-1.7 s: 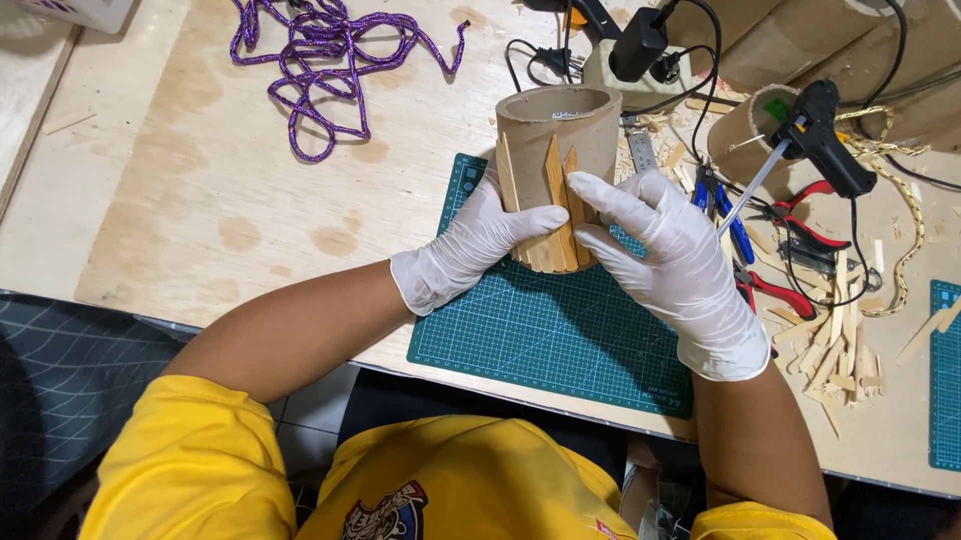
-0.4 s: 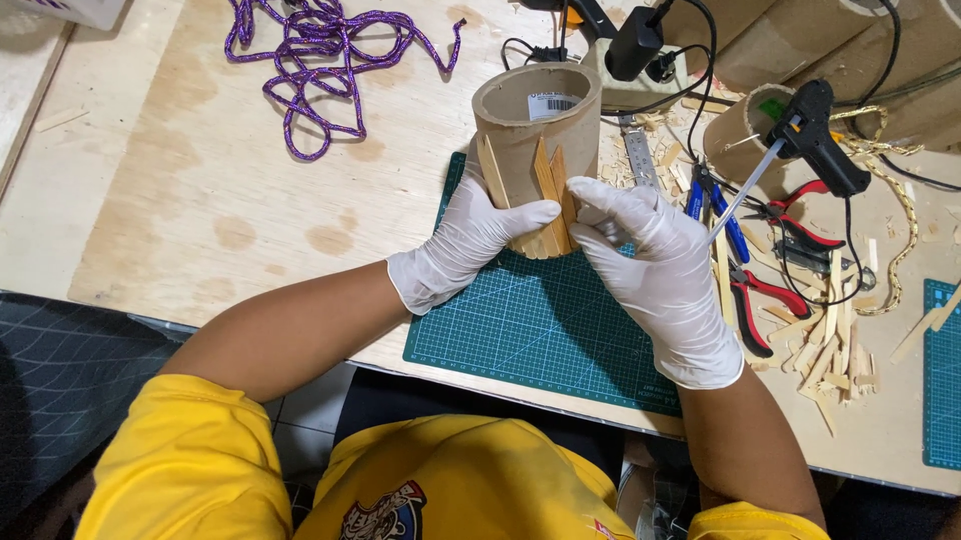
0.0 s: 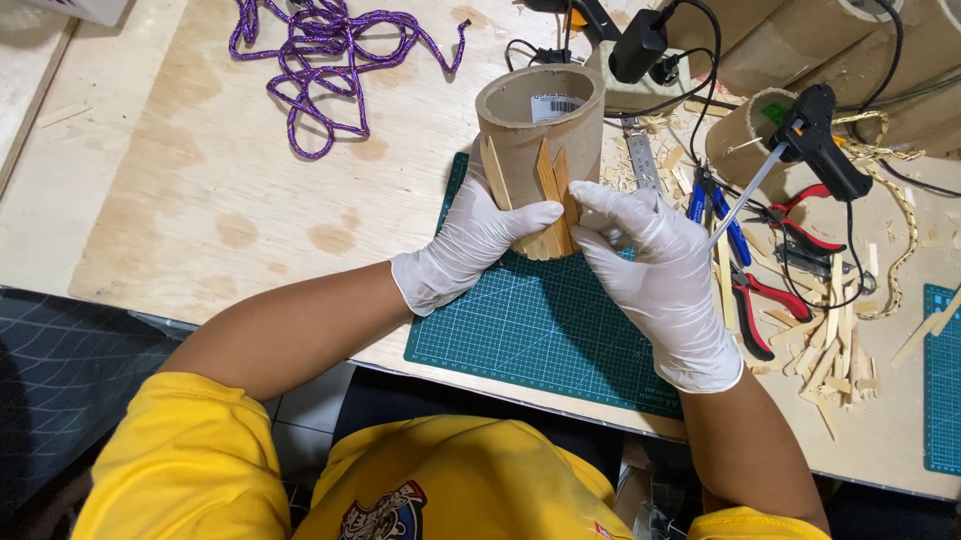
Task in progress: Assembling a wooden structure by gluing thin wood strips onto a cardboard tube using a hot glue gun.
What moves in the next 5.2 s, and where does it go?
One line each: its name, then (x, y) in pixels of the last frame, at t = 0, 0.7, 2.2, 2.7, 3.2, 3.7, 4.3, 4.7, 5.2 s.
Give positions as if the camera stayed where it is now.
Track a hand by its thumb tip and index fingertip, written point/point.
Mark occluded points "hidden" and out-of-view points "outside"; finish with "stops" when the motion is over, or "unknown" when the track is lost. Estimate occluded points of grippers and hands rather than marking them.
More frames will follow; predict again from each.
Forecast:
cardboard tube with wood strips: (542, 160) (567, 145) hidden hidden (602, 173) (631, 260) (653, 199) (644, 214) (654, 231)
left hand: (559, 198)/(532, 142) (575, 217)/(511, 103) unknown
right hand: (567, 227)/(576, 188) (584, 207)/(621, 163) (841, 228)/(816, 229) (829, 252)/(817, 238) (766, 250)/(755, 239) (677, 337)/(667, 186) (677, 243)/(659, 169) (720, 241)/(723, 145) (692, 244)/(761, 149)

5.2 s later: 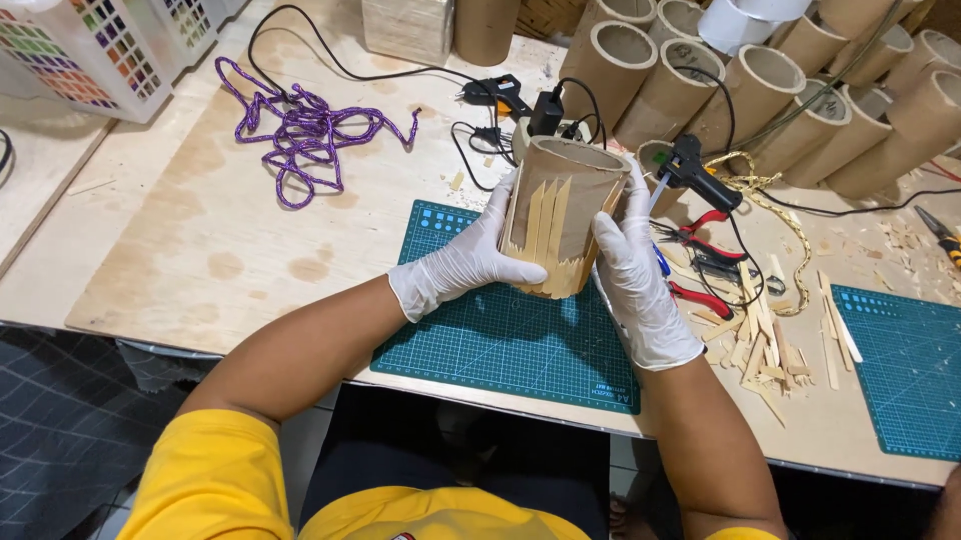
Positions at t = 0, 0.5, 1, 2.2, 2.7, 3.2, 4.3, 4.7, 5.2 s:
cardboard tube with wood strips: (563, 218) (559, 217) (557, 211) (540, 218) (555, 220) (556, 223) (552, 204) stops
black hot glue gun with long glue stick: (697, 171) (697, 171) (697, 171) (693, 169) (747, 159) (721, 282) (653, 257) stops
left hand: (548, 283)/(532, 168) (542, 282)/(529, 172) (536, 267)/(523, 168) (529, 251)/(518, 162) (543, 259)/(543, 178) (546, 269)/(540, 202) (530, 215)/(554, 197) stops
right hand: (585, 214)/(619, 145) (590, 217)/(619, 144) (588, 224)/(635, 148) (688, 197)/(721, 150) (740, 189)/(732, 159) (717, 304)/(700, 257) (652, 276)/(640, 228) (643, 277)/(632, 240) (637, 263)/(618, 238)

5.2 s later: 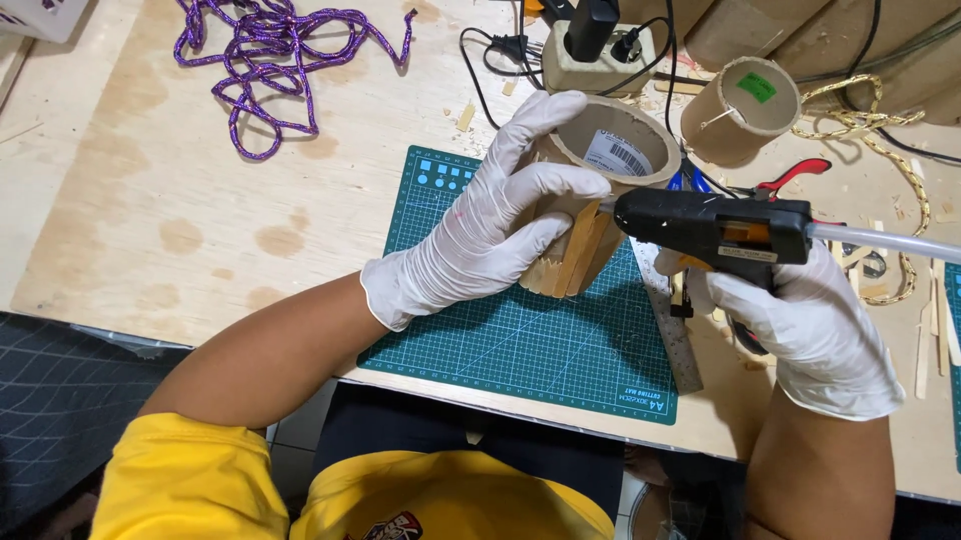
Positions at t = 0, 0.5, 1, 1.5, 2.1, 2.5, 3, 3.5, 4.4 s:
black hot glue gun with long glue stick: (712, 231) (714, 233) (717, 232) (717, 244) (744, 251) (839, 224) (737, 194) (725, 170) (775, 283)
left hand: (566, 209)/(603, 190) (562, 212)/(605, 194) (563, 210)/(608, 198) (567, 218)/(605, 193) (573, 229)/(595, 153) (577, 223)/(592, 159) (576, 212)/(587, 157) (563, 201)/(592, 145) (570, 244)/(600, 209)
right hand: (708, 273)/(682, 226) (709, 271)/(694, 237) (713, 269)/(698, 243) (713, 283)/(699, 248) (725, 286)/(732, 231) (760, 263)/(768, 200) (721, 221)/(682, 202) (686, 225)/(688, 179) (751, 317)/(745, 262)

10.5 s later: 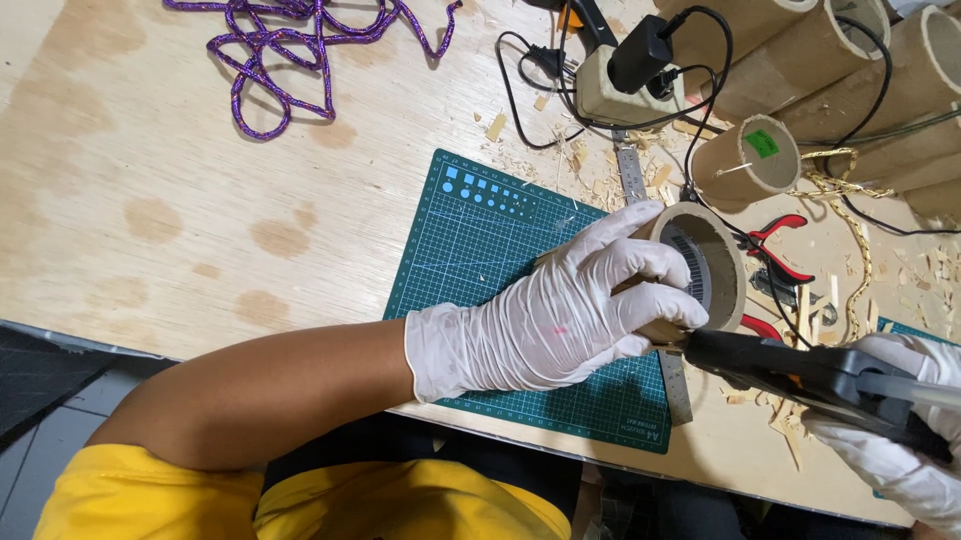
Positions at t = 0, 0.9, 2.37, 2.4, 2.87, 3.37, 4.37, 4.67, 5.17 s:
cardboard tube with wood strips: (673, 274) (681, 280) (683, 287) (681, 286) (691, 286) (693, 288) (689, 289) (676, 282) (678, 285)
black hot glue gun with long glue stick: (803, 378) (772, 373) (793, 388) (790, 387) (760, 377) (819, 387) (853, 330) (774, 347) (780, 338)
left hand: (654, 333)/(696, 304) (674, 343)/(695, 309) (660, 350)/(694, 309) (662, 349)/(693, 308) (668, 345)/(696, 306) (673, 347)/(693, 312) (641, 339)/(695, 310) (657, 337)/(691, 301) (671, 435)/(703, 290)
right hand: (819, 437)/(848, 345) (840, 336)/(820, 324) (787, 413)/(773, 406) (784, 412)/(764, 404) (795, 361)/(750, 381) (798, 398)/(775, 358) (735, 342)/(762, 287) (662, 335)/(747, 323) (679, 332)/(753, 303)

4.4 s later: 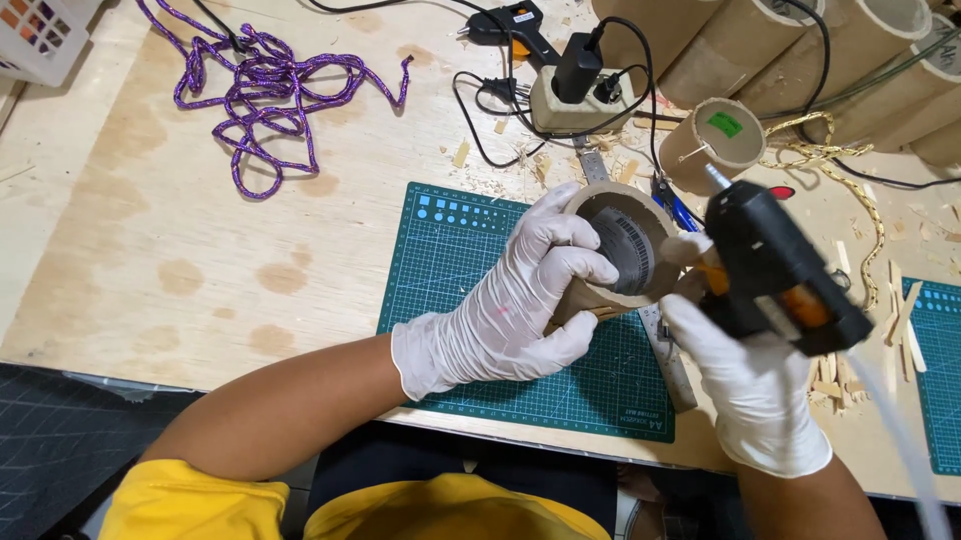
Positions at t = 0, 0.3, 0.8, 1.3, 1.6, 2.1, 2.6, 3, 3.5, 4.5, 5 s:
cardboard tube with wood strips: (613, 255) (609, 253) (607, 254) (590, 257) (580, 262) (586, 269) (590, 266) (554, 211) (557, 206) (505, 144) (506, 147)
black hot glue gun with long glue stick: (776, 270) (712, 299) (710, 289) (697, 290) (677, 308) outside (747, 141) stops
thin pale wood strip: hidden hidden hidden hidden hidden hidden hidden hidden hidden (854, 333) (836, 314)
left hand: (581, 308)/(611, 270) (598, 305)/(607, 263) (614, 390)/(618, 253) (518, 285)/(575, 168) (374, 81)/(397, 75) (496, 275)/(544, 123) (566, 340)/(600, 194) (573, 236)/(572, 146) (540, 200)/(530, 134) (516, 170)/(498, 113) (513, 170)/(495, 116)
right hand: (670, 299)/(696, 246) (613, 306)/(683, 281) (624, 299)/(680, 260) (617, 297)/(672, 267) (603, 309)/(665, 275) (917, 194)/(916, 163) (725, 164)/(739, 152) (751, 164)/(817, 106) (568, 297)/(585, 254) (866, 358)/(871, 331) (844, 347)/(847, 332)

